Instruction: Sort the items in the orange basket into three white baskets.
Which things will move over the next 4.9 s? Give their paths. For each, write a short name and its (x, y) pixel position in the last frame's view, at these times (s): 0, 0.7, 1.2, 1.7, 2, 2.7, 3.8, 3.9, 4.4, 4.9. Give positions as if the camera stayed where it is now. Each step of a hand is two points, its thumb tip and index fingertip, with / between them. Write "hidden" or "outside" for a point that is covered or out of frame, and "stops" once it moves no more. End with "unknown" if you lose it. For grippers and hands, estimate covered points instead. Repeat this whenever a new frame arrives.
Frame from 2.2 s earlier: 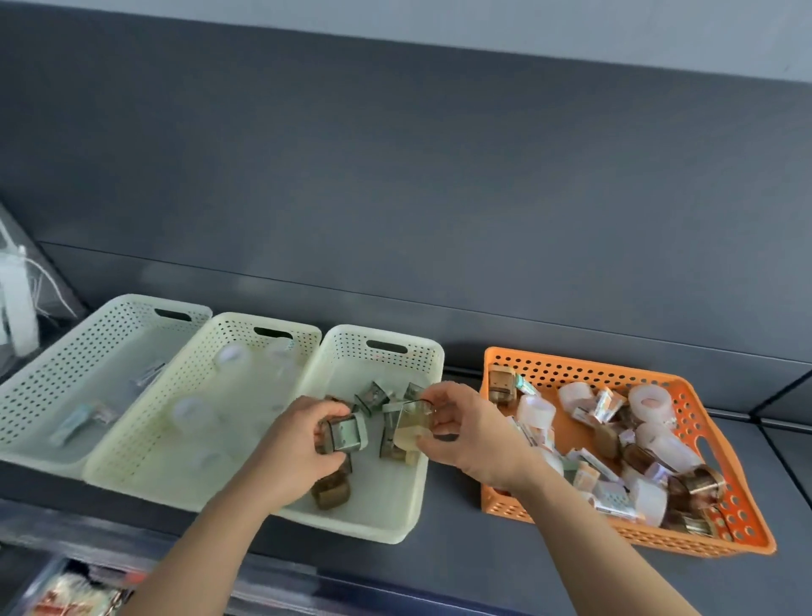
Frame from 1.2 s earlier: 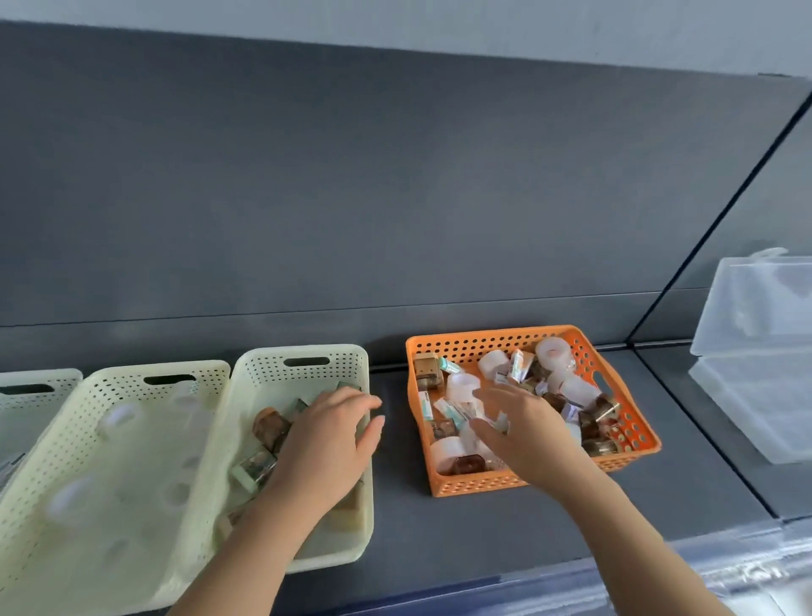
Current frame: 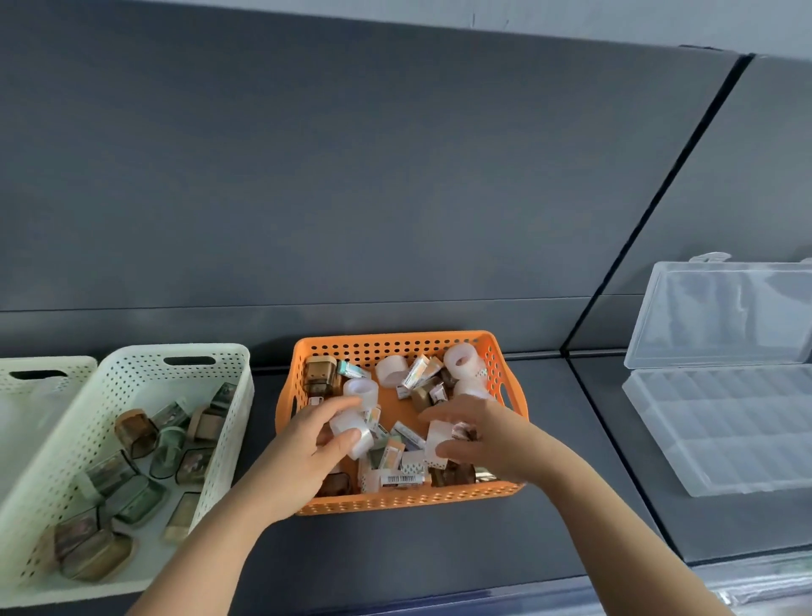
clear tape roll: (351, 432) outside outside outside outside hidden hidden hidden hidden hidden
clear tape roll: (443, 441) (72, 465) outside outside outside hidden hidden hidden hidden hidden
clear tape roll: (360, 392) (360, 392) (360, 392) (360, 392) (360, 392) (361, 388) (378, 384) (373, 383) (338, 377) outside
clear tape roll: (392, 371) (392, 371) (392, 371) (392, 371) (392, 371) (392, 371) (401, 371) (400, 370) (347, 333) outside
clear tape roll: (462, 361) (462, 361) (462, 361) (462, 361) (462, 361) (462, 361) (469, 370) (469, 370) (419, 363) (91, 397)
left hand: (357, 428)/(365, 395) outside outside outside (55, 416)/(61, 406) (370, 375)/(370, 360) (396, 376)/(393, 354) (400, 374)/(393, 350) (340, 345)/(347, 334) outside
right hand: (434, 445)/(415, 414) (147, 466)/(158, 435) outside outside (138, 415)/(164, 387) (459, 372)/(463, 345) (472, 376)/(469, 370) (470, 377)/(468, 370) (426, 373)/(423, 369) (110, 410)/(94, 405)

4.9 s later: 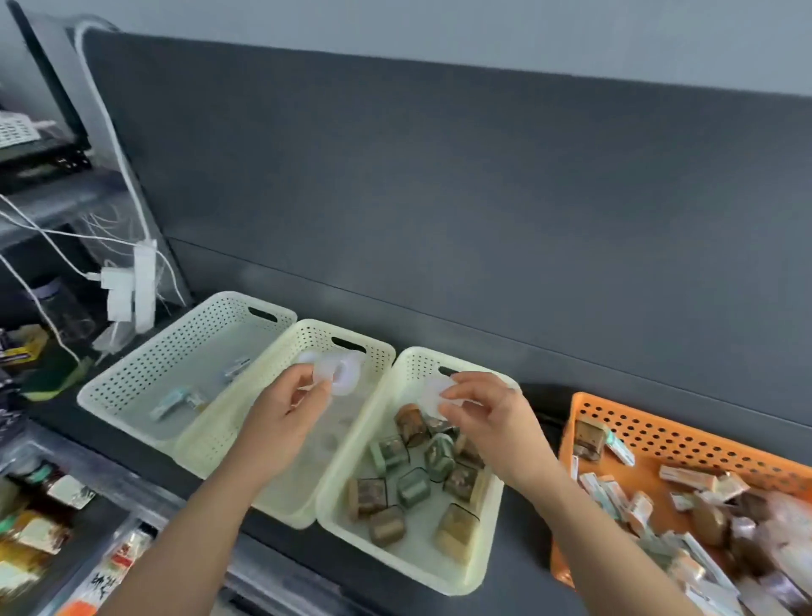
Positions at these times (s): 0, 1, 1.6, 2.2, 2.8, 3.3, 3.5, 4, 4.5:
clear tape roll: (439, 394) (320, 400) hidden hidden hidden hidden hidden hidden hidden
bunch of small sleeved erasers: hidden hidden hidden (641, 504) (665, 526) (637, 504) (637, 514) (602, 495) (339, 408)
bunch of small white erasers: hidden hidden hidden hidden (744, 557) (730, 597) (704, 582) (684, 556) (462, 406)
left hand: (335, 379)/(337, 379) (296, 376)/(309, 349) (556, 445)/(570, 429) (638, 505)/(646, 482) (703, 577)/(699, 559) (668, 521)/(673, 513) (656, 502)/(664, 499) (598, 472)/(609, 468) (343, 386)/(347, 384)
right hand: (439, 408)/(440, 402) (336, 399)/(347, 380) (630, 502)/(626, 484) (706, 549)/(713, 560) (760, 560)/(726, 534) (695, 599)/(683, 573) (673, 587)/(662, 564) (660, 570)/(668, 559) (443, 404)/(456, 415)

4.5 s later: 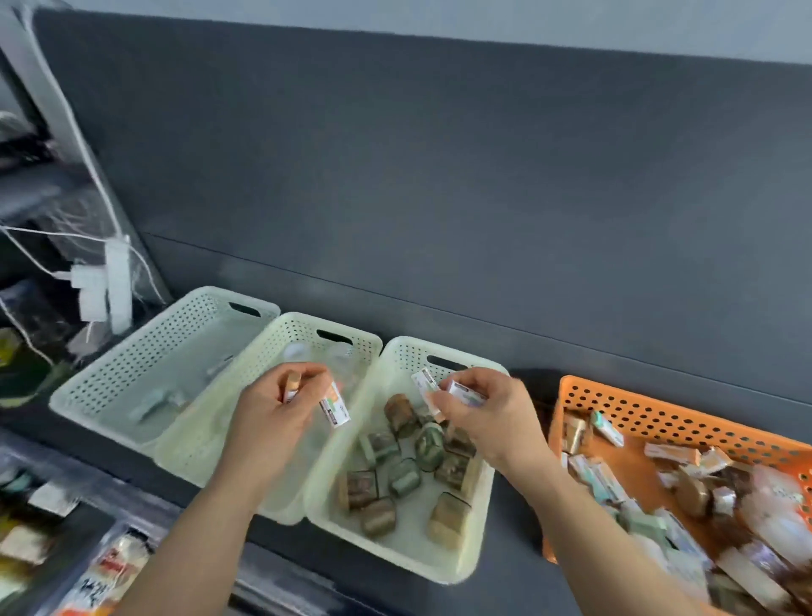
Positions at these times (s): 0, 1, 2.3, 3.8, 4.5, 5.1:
bunch of small sleeved erasers: (324, 400) (149, 366) hidden hidden hidden hidden
bunch of small white erasers: (449, 392) (198, 357) hidden hidden hidden hidden
brown translucent pencil sharpener: hidden hidden (765, 558) outside outside outside
olive translucent pencil sharpener: hidden hidden hidden outside outside (790, 615)
left hand: (327, 377)/(330, 375) (142, 358)/(144, 362) (605, 460)/(608, 448) (785, 574)/(779, 558) outside/(787, 599) (768, 606)/(775, 591)
right hand: (429, 391)/(442, 401) (176, 363)/(192, 355) (731, 546)/(737, 519) outside outside outside

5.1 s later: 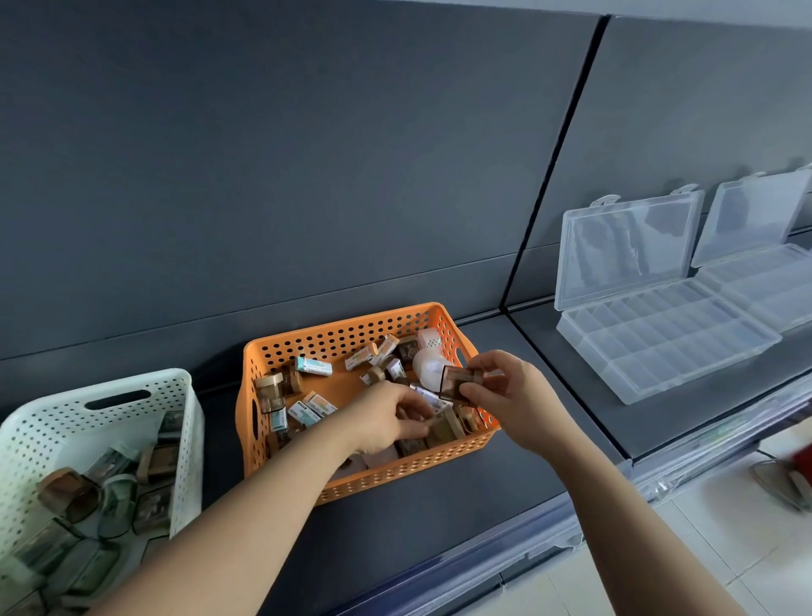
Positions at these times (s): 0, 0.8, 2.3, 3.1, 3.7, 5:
brown translucent pencil sharpener: (461, 384) (472, 375) hidden (130, 529) stops
olive translucent pencil sharpener: (443, 427) (461, 419) (33, 542) stops
clear tape roll: (330, 461) (330, 461) (330, 461) (312, 420) outside outside
clear tape roll with dotted core: (380, 448) (380, 448) (380, 448) (369, 422) (88, 480) hidden
left hand: (430, 431)/(434, 416) (465, 415)/(465, 404) (247, 433)/(261, 406) (304, 402)/(312, 385) outside outside
right hand: (465, 387)/(466, 370) (478, 375)/(482, 365) (351, 411)/(349, 406) (360, 427)/(350, 397) (66, 487)/(73, 454) (25, 515)/(41, 462)

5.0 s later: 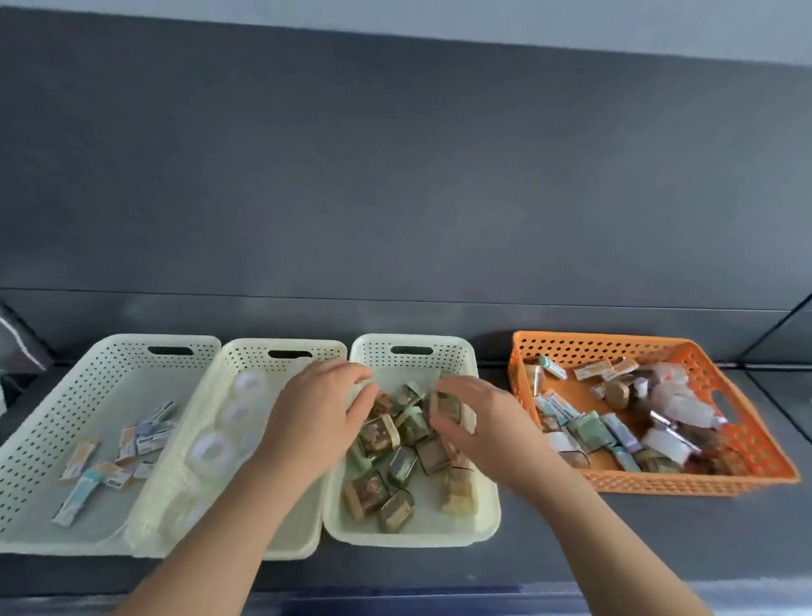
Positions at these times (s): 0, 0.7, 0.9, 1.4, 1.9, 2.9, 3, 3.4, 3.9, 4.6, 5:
green translucent pencil sharpener: (590, 432) (596, 426) (591, 414) (579, 378) (523, 382) (428, 435) (418, 440) (380, 462) stops
tan translucent pencil sharpener: (617, 394) (617, 394) (617, 394) (615, 389) (571, 380) (440, 429) (440, 429) (440, 429) (440, 429) hidden hidden
bunch of purple and teal erasers: hidden hidden hidden hidden hidden hidden hidden hidden hidden (571, 369) (549, 373)
bunch of pastel sleeved erasers: hidden hidden hidden hidden hidden hidden hidden hidden (669, 389) (619, 388) (608, 407)
left hand: (374, 382)/(371, 377) (621, 440)/(601, 395) (618, 425)/(598, 393) (596, 372)/(587, 349) (553, 380)/(521, 354) (416, 425)/(414, 392) (446, 418)/(451, 395) (545, 394)/(551, 379) (619, 419)/(612, 393) (577, 359)/(582, 344) (554, 363)/(557, 350)
right hand: (432, 413)/(429, 379) (677, 415)/(659, 405) (680, 393)/(661, 379) (620, 394)/(614, 380) (583, 385)/(568, 348) (492, 410)/(479, 385) (538, 407)/(528, 384) (591, 422)/(600, 418) (659, 393)/(681, 404) (613, 403)/(607, 386) (599, 427)/(608, 417)

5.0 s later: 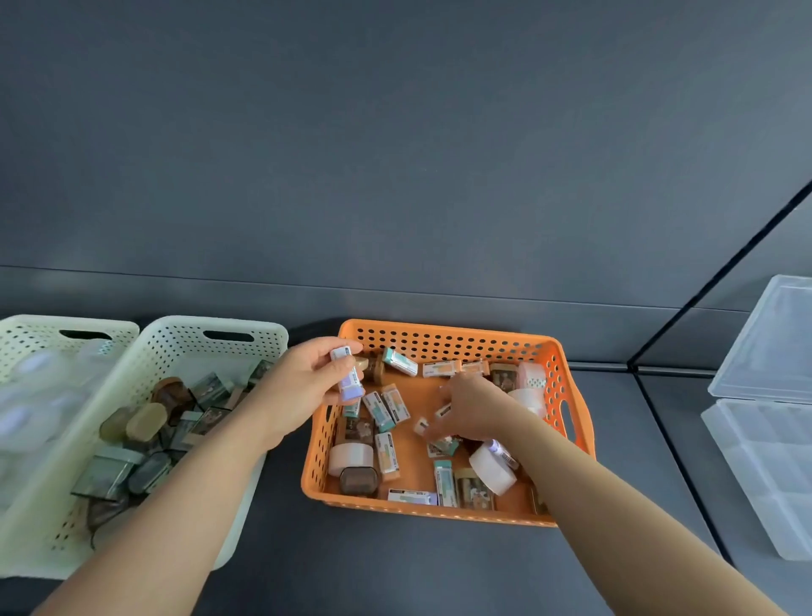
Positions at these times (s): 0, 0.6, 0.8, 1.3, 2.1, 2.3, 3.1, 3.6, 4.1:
bunch of purple and teal erasers: (346, 373) (312, 386) (361, 370) (404, 377) (325, 369) (119, 423) outside outside outside
bunch of pastel sleeved erasers: (441, 411) (405, 390) (434, 380) (477, 392) (440, 381) (318, 378) outside outside outside
left hand: (348, 361)/(363, 345) (319, 373)/(336, 360) (386, 379)/(384, 371) (388, 412)/(401, 390) (350, 379)/(346, 372) (152, 411)/(147, 405) outside outside (1, 392)/(28, 377)
right hand: (422, 434)/(443, 422) (398, 405)/(414, 402) (411, 390)/(430, 400) (457, 397)/(462, 405) (414, 373)/(433, 391) (283, 368)/(305, 390) outside outside (59, 401)/(93, 345)

